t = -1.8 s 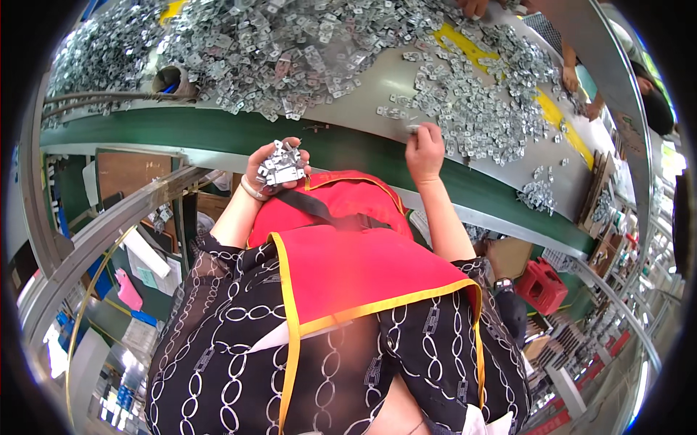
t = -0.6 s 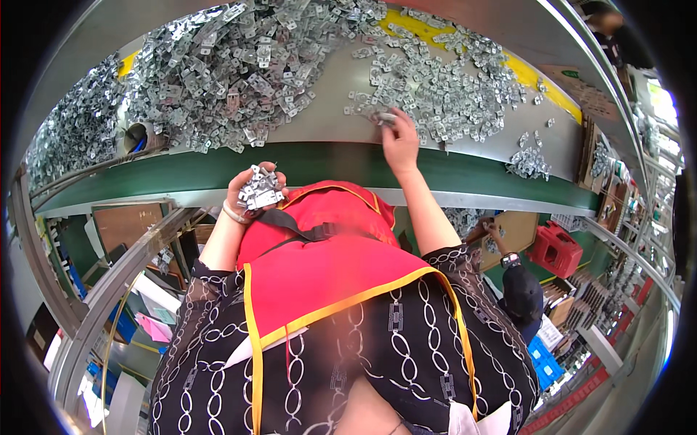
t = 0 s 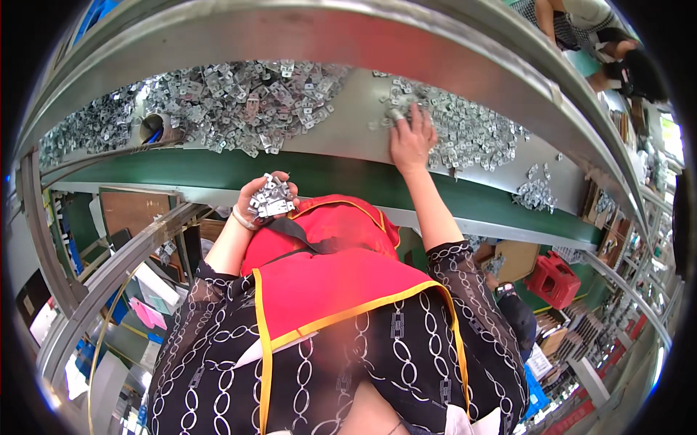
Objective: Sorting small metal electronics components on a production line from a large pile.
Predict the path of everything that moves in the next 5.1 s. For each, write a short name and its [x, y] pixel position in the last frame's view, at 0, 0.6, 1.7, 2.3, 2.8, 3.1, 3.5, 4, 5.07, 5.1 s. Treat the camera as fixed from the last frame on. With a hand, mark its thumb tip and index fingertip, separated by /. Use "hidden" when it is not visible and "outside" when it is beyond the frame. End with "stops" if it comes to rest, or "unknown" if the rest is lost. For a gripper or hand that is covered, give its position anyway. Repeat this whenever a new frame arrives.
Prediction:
bunch of small silver metal clips: [271, 197] [269, 200] [279, 192] [280, 190] stops
left hand: [261, 177]/[286, 175] [258, 178]/[282, 177] [271, 172]/[294, 174] [273, 171]/[297, 170] [276, 169]/[299, 170] [276, 168]/[299, 169] [273, 170]/[296, 170] [275, 167]/[298, 168] stops
right hand: [394, 132]/[398, 119] [368, 124]/[371, 113] [411, 122]/[415, 115] [382, 138]/[390, 132] [393, 140]/[404, 138] [404, 143]/[413, 138] [390, 109]/[401, 110] [415, 113]/[425, 117] [347, 150]/[347, 144] [342, 147]/[342, 141]

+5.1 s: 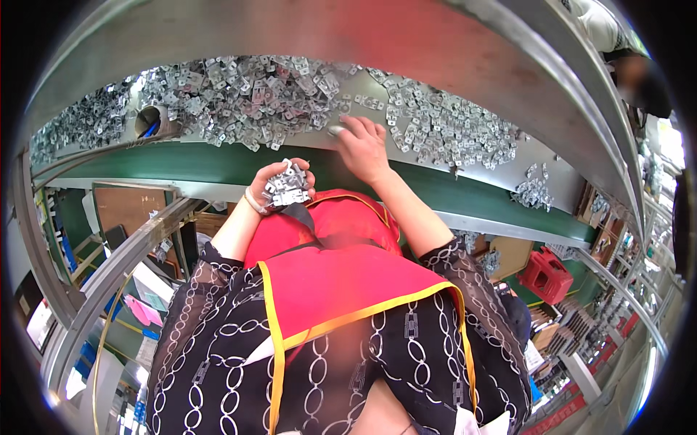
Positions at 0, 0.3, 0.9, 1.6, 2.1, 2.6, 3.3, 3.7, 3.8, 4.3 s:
bunch of small silver metal clips: [286, 186] [280, 188] [297, 179] [308, 193] stops
left hand: [281, 165]/[304, 166] [274, 167]/[298, 167] [293, 157]/[317, 160] [312, 163]/[334, 164] [317, 164]/[341, 167] [305, 166]/[333, 167] [311, 171]/[335, 174] [306, 168]/[332, 167] [309, 165]/[335, 169] [297, 167]/[322, 163]
right hand: [345, 142]/[345, 136] [372, 114]/[380, 111] [375, 98]/[382, 92] [402, 63]/[413, 58] [431, 101]/[433, 95] [413, 97]/[421, 90] [387, 118]/[389, 109] [396, 139]/[398, 124] [399, 128]/[403, 113] [374, 64]/[378, 60]

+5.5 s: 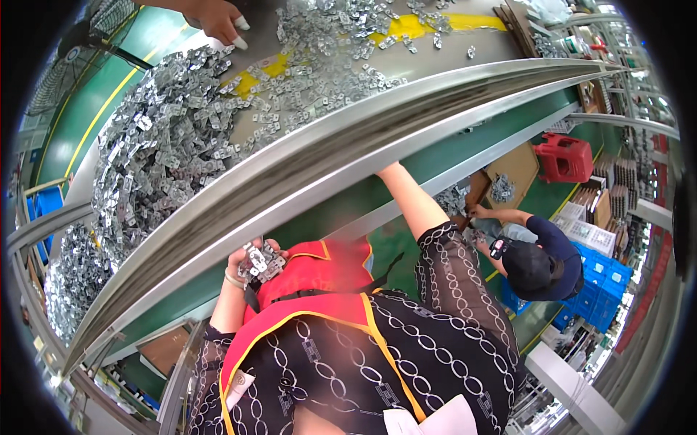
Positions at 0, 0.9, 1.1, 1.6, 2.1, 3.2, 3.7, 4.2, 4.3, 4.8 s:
bunch of small silver metal clips: [261, 262] [263, 261] [264, 262] [261, 266] [255, 273] [251, 272] [284, 243] [388, 251] [399, 251] [446, 202]
left hand: [243, 252]/[259, 244] [245, 253]/[262, 246] [246, 253]/[262, 246] [247, 256]/[262, 247] [241, 264]/[255, 252] [233, 257]/[248, 250] [285, 208]/[300, 209] [399, 235]/[403, 243] [409, 235]/[413, 242] [453, 190]/[453, 193]
right hand: [352, 145]/[354, 124] [307, 156]/[298, 144] [297, 164]/[288, 153] [272, 160]/[265, 148] [295, 141]/[289, 131] [243, 123]/[243, 115] [288, 227]/[291, 208] [407, 235]/[397, 230] [415, 233]/[405, 230] [455, 198]/[447, 193]

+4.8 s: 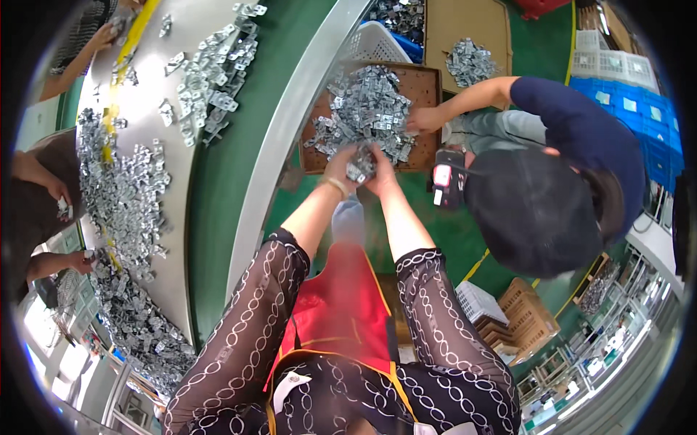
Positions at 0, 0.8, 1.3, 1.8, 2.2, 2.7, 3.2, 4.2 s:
bunch of small silver metal clips: hidden hidden hidden hidden [125, 275] [137, 310] [168, 299] [255, 261]
left hand: [353, 146]/[361, 146] [315, 252]/[328, 243] [215, 336]/[212, 329] [180, 326]/[172, 323] [121, 287]/[122, 266] [124, 308]/[124, 295] [150, 292]/[155, 285] [230, 239]/[244, 248]
right hand: [375, 146]/[359, 148] [383, 164]/[382, 160] [350, 250]/[353, 243] [158, 285]/[158, 280] [126, 271]/[119, 267] [125, 295]/[115, 286] [158, 288]/[155, 284] [263, 244]/[259, 233]

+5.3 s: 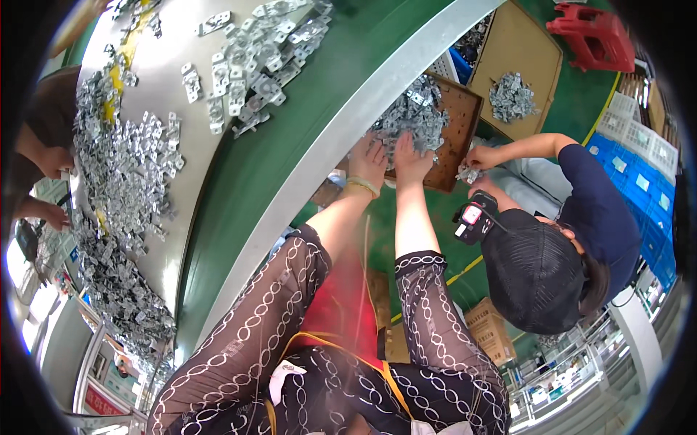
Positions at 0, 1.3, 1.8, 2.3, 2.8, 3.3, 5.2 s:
left hand: [360, 138]/[371, 137] [168, 284]/[151, 278] [174, 281]/[167, 272] [151, 283]/[157, 284] [157, 307]/[158, 298] [166, 315]/[168, 300] [167, 309]/[170, 304]
right hand: [434, 150]/[417, 139] [161, 268]/[146, 256] [140, 256]/[137, 250] [135, 269]/[128, 264] [122, 242]/[116, 234] [139, 255]/[131, 249] [123, 231]/[121, 221]

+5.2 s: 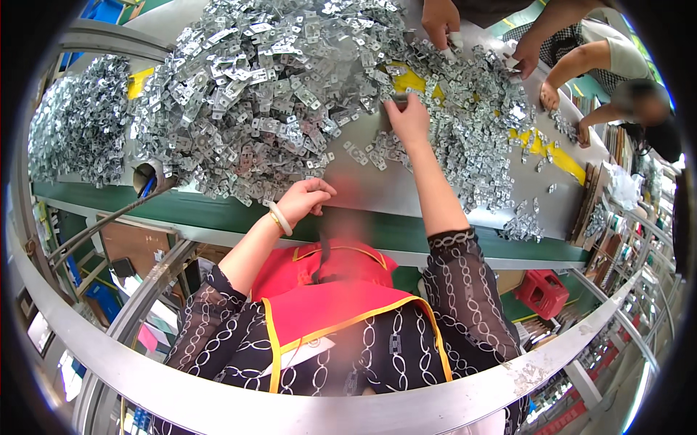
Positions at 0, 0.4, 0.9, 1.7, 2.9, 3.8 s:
left hand: [328, 196]/[332, 195] [335, 195]/[340, 194] [331, 190]/[336, 189] [331, 186]/[334, 182] [329, 186]/[332, 183] [322, 186]/[325, 183]
right hand: [393, 106]/[402, 104] [400, 122]/[408, 120] [402, 131]/[413, 127] [395, 115]/[402, 113] [417, 110]/[424, 106] [418, 96]/[424, 96]

